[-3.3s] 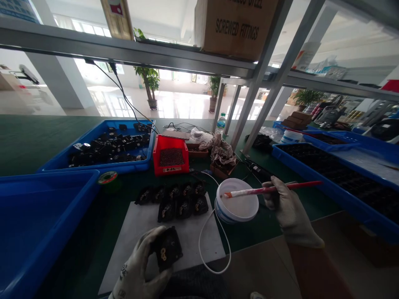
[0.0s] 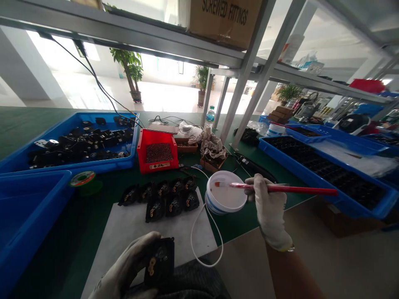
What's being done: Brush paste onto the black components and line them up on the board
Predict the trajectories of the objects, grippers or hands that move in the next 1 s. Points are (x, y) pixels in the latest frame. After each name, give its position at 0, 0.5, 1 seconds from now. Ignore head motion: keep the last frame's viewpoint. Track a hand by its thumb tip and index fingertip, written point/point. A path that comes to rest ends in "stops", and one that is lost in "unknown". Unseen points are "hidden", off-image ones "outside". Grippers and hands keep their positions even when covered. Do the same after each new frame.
red-handled paintbrush: (274, 189) (264, 224) (234, 264)
right hand: (254, 174)/(249, 183) (270, 205)/(256, 220) (217, 243)/(211, 268)

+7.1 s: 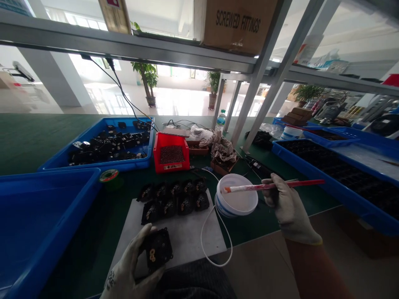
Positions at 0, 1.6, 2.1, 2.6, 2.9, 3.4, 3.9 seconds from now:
red-handled paintbrush: (273, 186) (230, 234) (232, 246) (283, 205) (270, 181) (254, 234) (212, 282)
black square component: (158, 248) (165, 272) (165, 262) (160, 261) (165, 258) (169, 246) (165, 258)
left hand: (154, 255)/(147, 224) outside/(164, 236) (161, 293)/(162, 231) (158, 278)/(155, 229) (164, 272)/(159, 229) (167, 266)/(161, 219) (160, 294)/(156, 226)
right hand: (269, 173)/(262, 183) (195, 242)/(203, 268) (202, 238)/(204, 264) (288, 190)/(274, 199) (253, 173)/(249, 185) (254, 212)/(242, 233) (210, 296)/outside

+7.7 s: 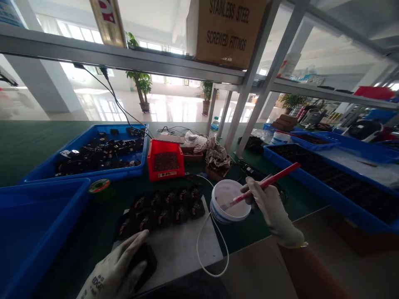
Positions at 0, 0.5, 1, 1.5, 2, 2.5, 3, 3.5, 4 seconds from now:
red-handled paintbrush: (261, 186) (261, 186) (260, 186) (273, 195) (256, 228) (221, 294) (244, 252) (243, 237) (234, 295)
black square component: (143, 264) (149, 265) (156, 265) (162, 258) (168, 257) (166, 262) (171, 291) (168, 272) (163, 272)
right hand: (244, 178)/(243, 192) (250, 174)/(246, 188) (245, 177)/(245, 191) (271, 180)/(262, 190) unknown

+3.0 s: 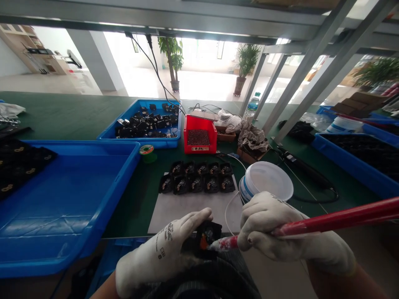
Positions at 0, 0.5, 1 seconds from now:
red-handled paintbrush: (299, 227) (295, 214) (282, 259)
black square component: (206, 238) (203, 225) (200, 223)
left hand: (196, 258)/(206, 211) (198, 247)/(197, 200) (193, 251)/(196, 198)
right hand: (241, 236)/(246, 254) (264, 195)/(254, 217) (244, 249)/(257, 256)

